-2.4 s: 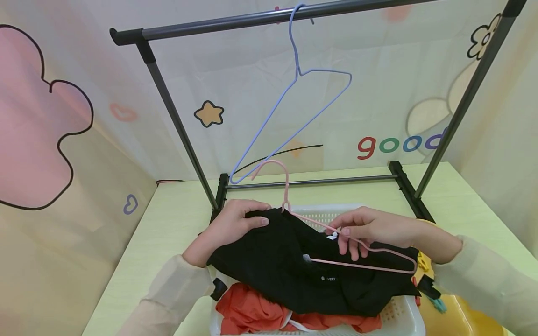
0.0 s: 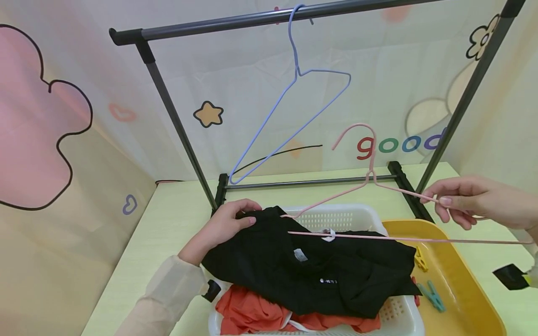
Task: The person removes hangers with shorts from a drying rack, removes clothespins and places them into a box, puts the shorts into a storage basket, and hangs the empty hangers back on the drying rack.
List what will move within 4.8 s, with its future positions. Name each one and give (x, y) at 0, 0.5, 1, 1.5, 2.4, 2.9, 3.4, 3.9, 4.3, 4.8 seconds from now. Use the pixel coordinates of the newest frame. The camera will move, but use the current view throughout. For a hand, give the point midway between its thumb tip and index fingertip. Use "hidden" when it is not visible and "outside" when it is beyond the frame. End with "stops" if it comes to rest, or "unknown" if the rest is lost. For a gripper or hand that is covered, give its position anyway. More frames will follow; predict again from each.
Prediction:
pink wire hanger: (382, 207) (402, 197) (413, 172) (420, 148) (449, 110) (460, 91) (461, 80) (452, 90) stops
left hand: (263, 210) (259, 211) (255, 214) (250, 217) (240, 216) (229, 212) (219, 212) (213, 217) (212, 221) (214, 224)
right hand: (421, 201) (440, 191) (445, 176) (449, 160) (478, 132) (492, 114) (484, 103) (472, 107) (466, 111) (465, 123)

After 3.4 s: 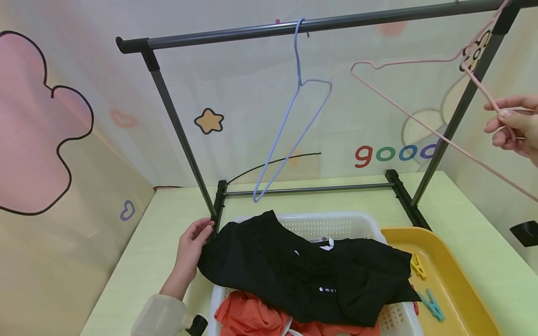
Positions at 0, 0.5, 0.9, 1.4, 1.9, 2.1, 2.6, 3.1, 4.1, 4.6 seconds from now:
pink wire hanger: (456, 91) (447, 101) (446, 102) (444, 103) stops
left hand: (218, 218) (212, 223) (212, 227) (213, 230) (210, 230) (210, 230) (212, 232) (214, 229) (264, 245) (281, 265)
right hand: (478, 114) (466, 118) (460, 121) (460, 132) (473, 133) (483, 143) (423, 204) (397, 238) (352, 243) (331, 266)

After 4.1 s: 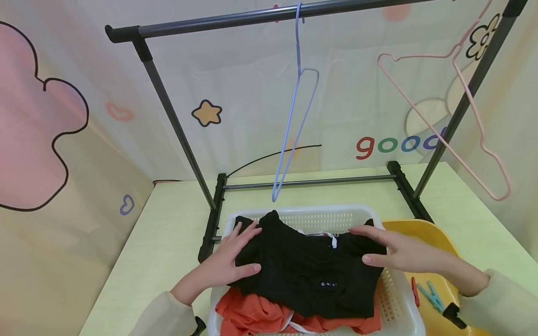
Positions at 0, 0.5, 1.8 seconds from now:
left hand: (264, 240) (281, 260) unknown
right hand: (353, 238) (332, 261) (328, 285)

